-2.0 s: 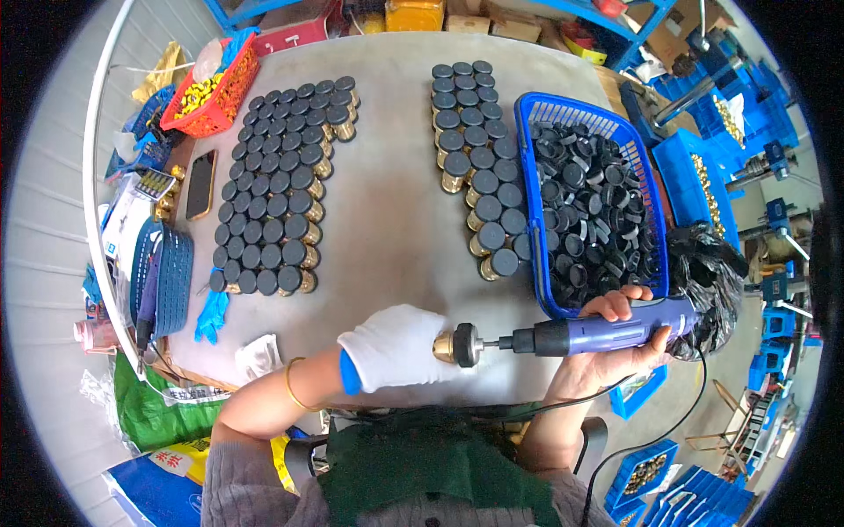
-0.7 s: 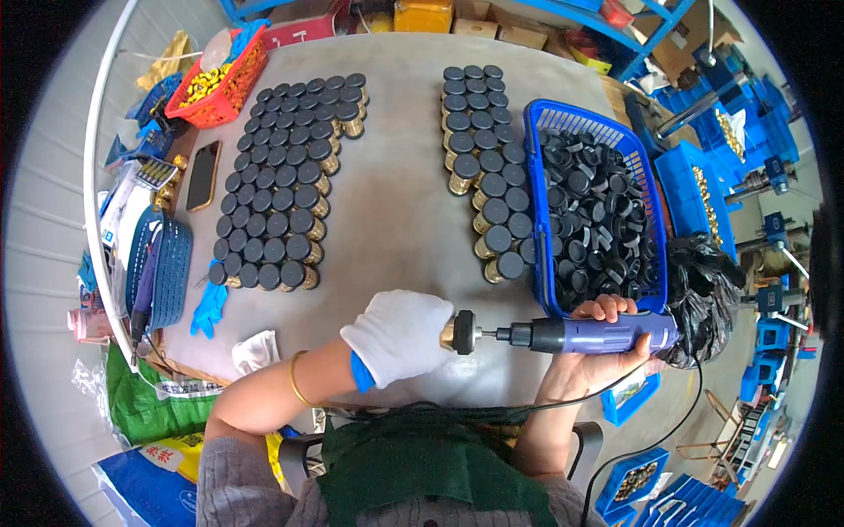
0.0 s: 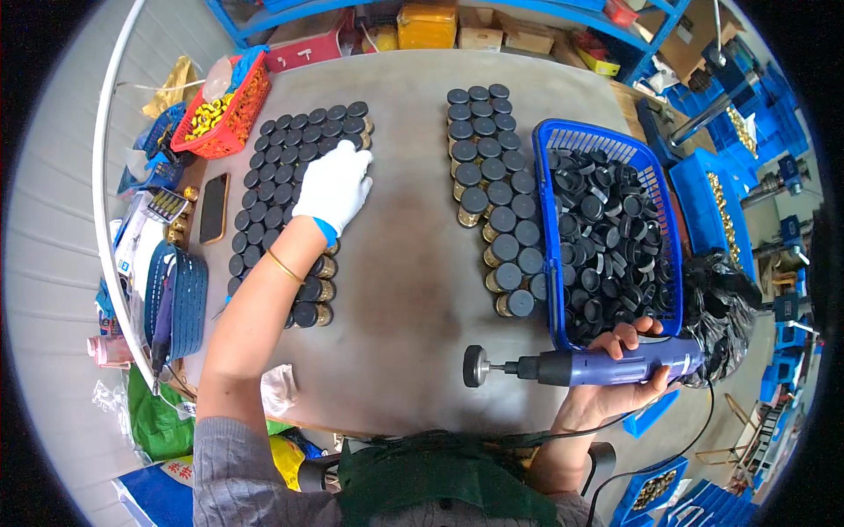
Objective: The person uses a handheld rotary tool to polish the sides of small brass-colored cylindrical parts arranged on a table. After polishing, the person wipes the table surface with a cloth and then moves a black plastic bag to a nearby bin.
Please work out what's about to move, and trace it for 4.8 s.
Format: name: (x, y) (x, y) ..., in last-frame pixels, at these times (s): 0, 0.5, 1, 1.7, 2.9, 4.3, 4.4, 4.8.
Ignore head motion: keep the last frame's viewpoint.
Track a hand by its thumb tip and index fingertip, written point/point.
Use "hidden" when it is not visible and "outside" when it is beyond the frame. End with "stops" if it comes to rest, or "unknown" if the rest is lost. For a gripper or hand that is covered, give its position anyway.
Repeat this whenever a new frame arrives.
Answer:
purple handheld rotary tool: (600, 366) (615, 378) (601, 381) (610, 379) (603, 370) (618, 391) (616, 393) (603, 394)
brass fitting with black caps: (472, 207) (457, 213) (465, 386) (450, 376) (352, 176) (352, 187) stops
brass fitting with black caps: (467, 178) (467, 178) (467, 178) (467, 178) (467, 178) (437, 378) (425, 374) (466, 398)
left hand: (366, 178)/(366, 163) (465, 223)/(452, 196) (468, 398)/(450, 380) (459, 388)/(454, 370) (375, 189)/(380, 173) (463, 384)/(448, 355) (450, 382)/(442, 350) (466, 415)/(454, 394)
right hand: (670, 372)/(662, 326) (682, 390)/(675, 344) (668, 384)/(655, 348) (678, 386)/(671, 346) (671, 376)/(665, 325) (682, 401)/(677, 357) (682, 401)/(676, 359) (674, 400)/(661, 365)

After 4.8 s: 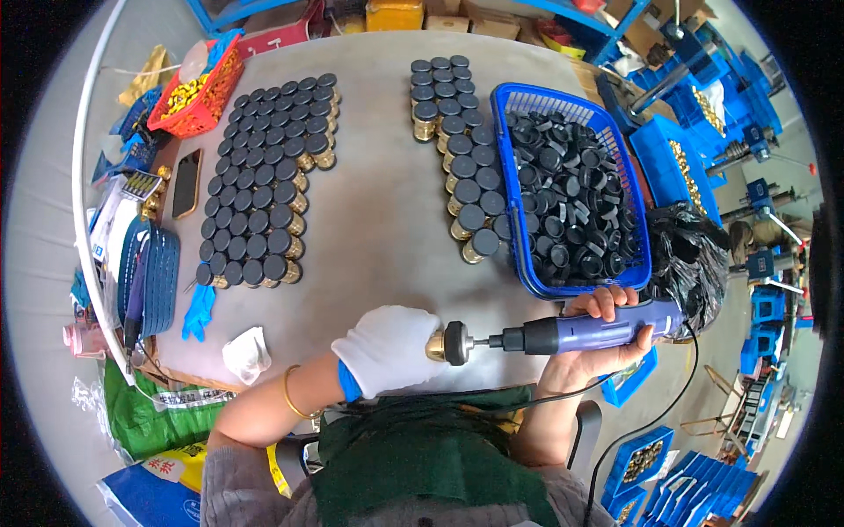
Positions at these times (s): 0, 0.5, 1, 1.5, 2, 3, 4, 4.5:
purple handheld rotary tool: (580, 332) (580, 313) (569, 307) (588, 306) (573, 320) (563, 321) (581, 328) (593, 334)
brass fitting with black caps: (439, 345) (363, 217) (334, 189) (309, 165) stops
brass fitting with black caps: (425, 120) (425, 120) (425, 120) (404, 198) (433, 338) (424, 334) (308, 188) (308, 188)
brass fitting with black caps: (481, 245) (481, 245) (481, 245) (481, 245) (481, 245) (481, 245) (482, 242) (441, 347)
left hand: (442, 364)/(427, 345) (386, 242)/(368, 219) (363, 156)/(372, 134) (398, 196)/(410, 192) (441, 351)/(421, 339) (434, 349)/(415, 335) (484, 269)/(482, 237) (450, 372)/(450, 348)
right hand: (655, 332)/(635, 298) (650, 317)/(639, 277) (636, 305)/(621, 266) (659, 313)/(644, 274) (645, 316)/(623, 282) (632, 317)/(609, 288) (656, 332)/(644, 288) (666, 338)/(650, 302)

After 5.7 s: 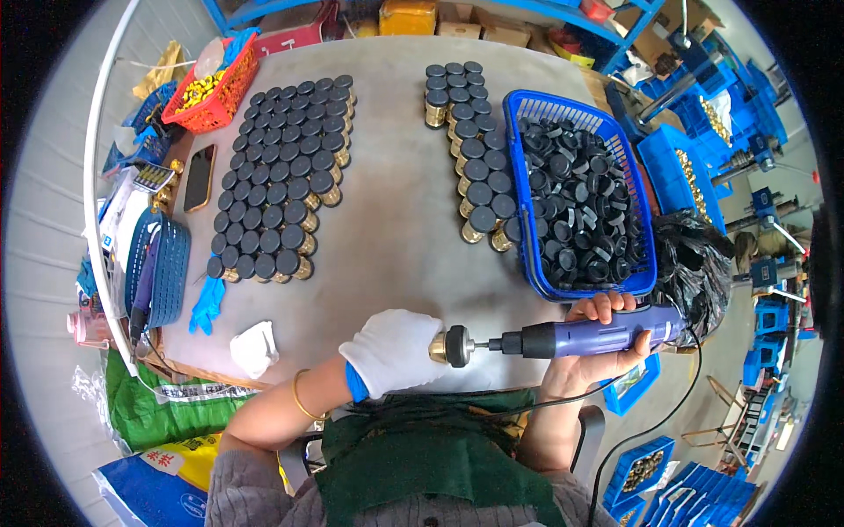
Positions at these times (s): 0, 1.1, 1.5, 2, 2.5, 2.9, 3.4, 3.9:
purple handheld rotary tool: (583, 337) (584, 335) (604, 333) (581, 334) (596, 334) (581, 336) (587, 326) (582, 331)
brass fitting with black caps: (442, 347) (321, 209) stops
brass fitting with black caps: (479, 224) (480, 224) (437, 288) (450, 340) (427, 323) (441, 345) (364, 263) (321, 237)
left hand: (448, 364)/(429, 348) (479, 242)/(478, 214) (440, 292)/(446, 289) (460, 351)/(435, 340) (437, 321)/(432, 315) (447, 361)/(429, 345) (383, 282)/(370, 256) (443, 228)/(445, 201)
right hand: (652, 338)/(631, 304) (656, 339)/(643, 296) (670, 342)/(658, 307) (646, 334)/(629, 301) (664, 337)/(652, 301) (650, 337)/(630, 302) (658, 333)/(649, 289) (650, 333)/(639, 290)

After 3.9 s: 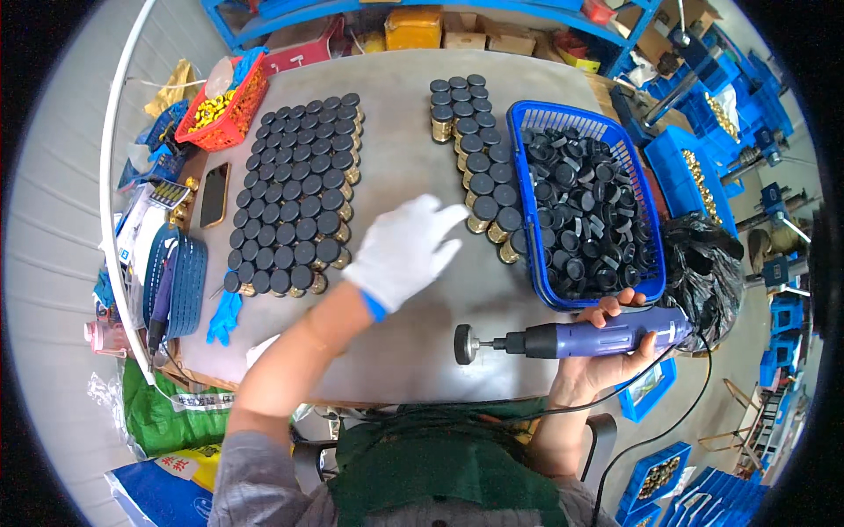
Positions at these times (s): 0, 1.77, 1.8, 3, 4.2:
purple handheld rotary tool: (587, 339) (588, 342) (588, 342) (592, 347) (618, 351)
brass fitting with black caps: (483, 213) (450, 353) (450, 354) (325, 279) (325, 279)
brass fitting with black caps: (480, 187) (480, 187) (480, 187) (479, 188) (445, 333)
left hand: (447, 241)/(448, 215) (459, 373)/(439, 359) (459, 370)/(438, 357) (482, 204)/(478, 176) (465, 345)/(446, 321)
right hand: (656, 339)/(644, 295) (656, 336)/(638, 306) (655, 337)/(637, 307) (663, 347)/(649, 305) (687, 358)/(679, 315)

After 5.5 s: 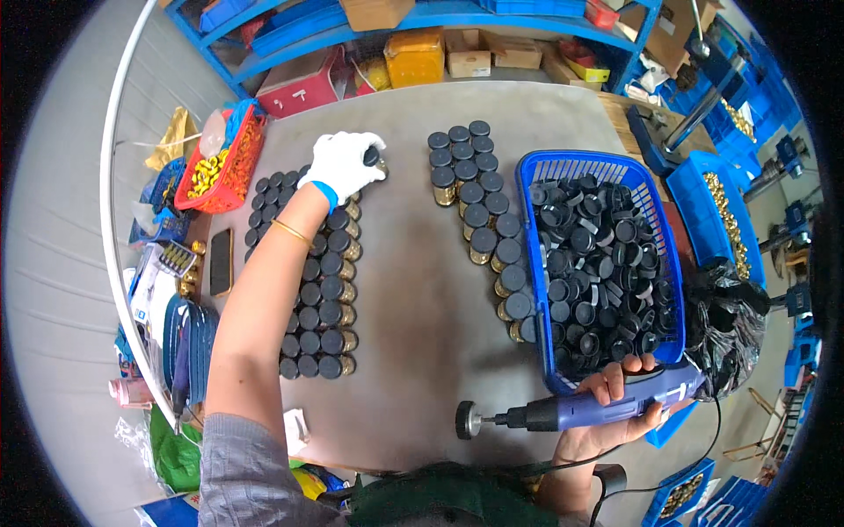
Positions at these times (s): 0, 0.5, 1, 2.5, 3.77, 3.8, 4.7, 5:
purple handheld rotary tool: (591, 407) (593, 405) (614, 409) (602, 428) (612, 400) (614, 398) (621, 432) (611, 428)
brass fitting with black caps: (443, 184) (447, 183) (454, 404) (468, 429) (365, 184) stops
brass fitting with black caps: (440, 158) (440, 158) (440, 158) (440, 158) (431, 248) (435, 278) (461, 435) (458, 451)
left hand: (381, 175)/(379, 149) (449, 200)/(445, 169) (449, 409)/(457, 404) (476, 441)/(457, 424) (415, 242)/(429, 238) (420, 275)/(438, 270) (478, 437)/(460, 420) (468, 472)/(467, 452)
right hand: (662, 409)/(652, 361) (665, 408)/(656, 359) (687, 415)/(675, 374) (668, 434)/(660, 397) (683, 405)/(673, 363) (685, 405)/(675, 364) (690, 440)/(688, 398) (681, 431)/(670, 398)

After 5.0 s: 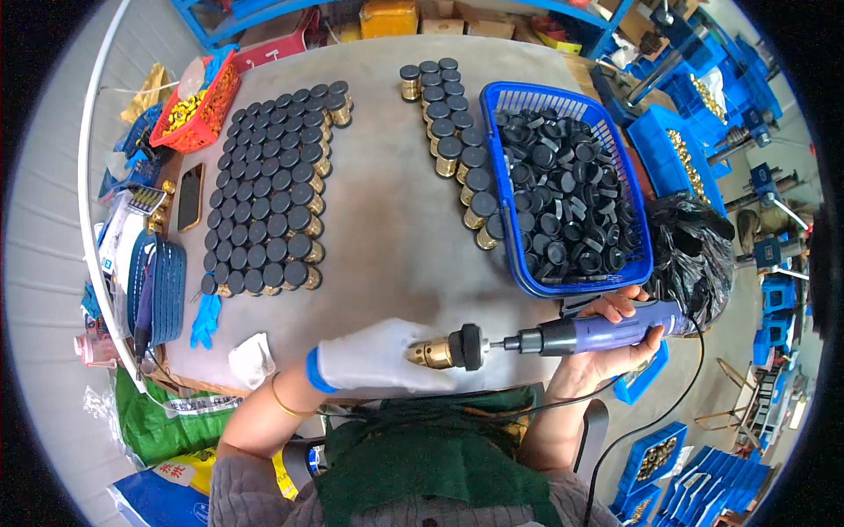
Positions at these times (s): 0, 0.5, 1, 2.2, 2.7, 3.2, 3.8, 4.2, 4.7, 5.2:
purple handheld rotary tool: (591, 333) (576, 327) (572, 306) (585, 335) (601, 340) (584, 338) (580, 320) (574, 311) (598, 317) (568, 329)
brass fitting with black caps: (433, 352) (438, 333) (344, 117) (337, 120) stops
brass fitting with black caps: (410, 82) (410, 82) (410, 82) (439, 347) (424, 335) (439, 350) (357, 152) (348, 146) (337, 139) (337, 139)
brass fitting with black caps: (448, 155) (448, 155) (448, 155) (448, 155) (448, 155) (448, 155) (448, 155) (448, 155) (425, 279) (433, 341)
left hand: (445, 378)/(441, 362) (448, 351)/(429, 332) (353, 133)/(351, 116) (450, 363)/(429, 351) (448, 340)/(429, 320) (446, 368)/(428, 351) (366, 172)/(362, 153) (396, 146)/(405, 134) (430, 297)/(434, 293) (445, 353)/(423, 339)
right hand: (665, 333)/(648, 299) (650, 329)/(632, 290) (645, 304)/(631, 259) (664, 335)/(642, 295) (674, 345)/(665, 298) (658, 338)/(639, 304) (655, 322)/(645, 272) (646, 310)/(633, 264) (671, 324)/(656, 285) (638, 323)/(618, 291)

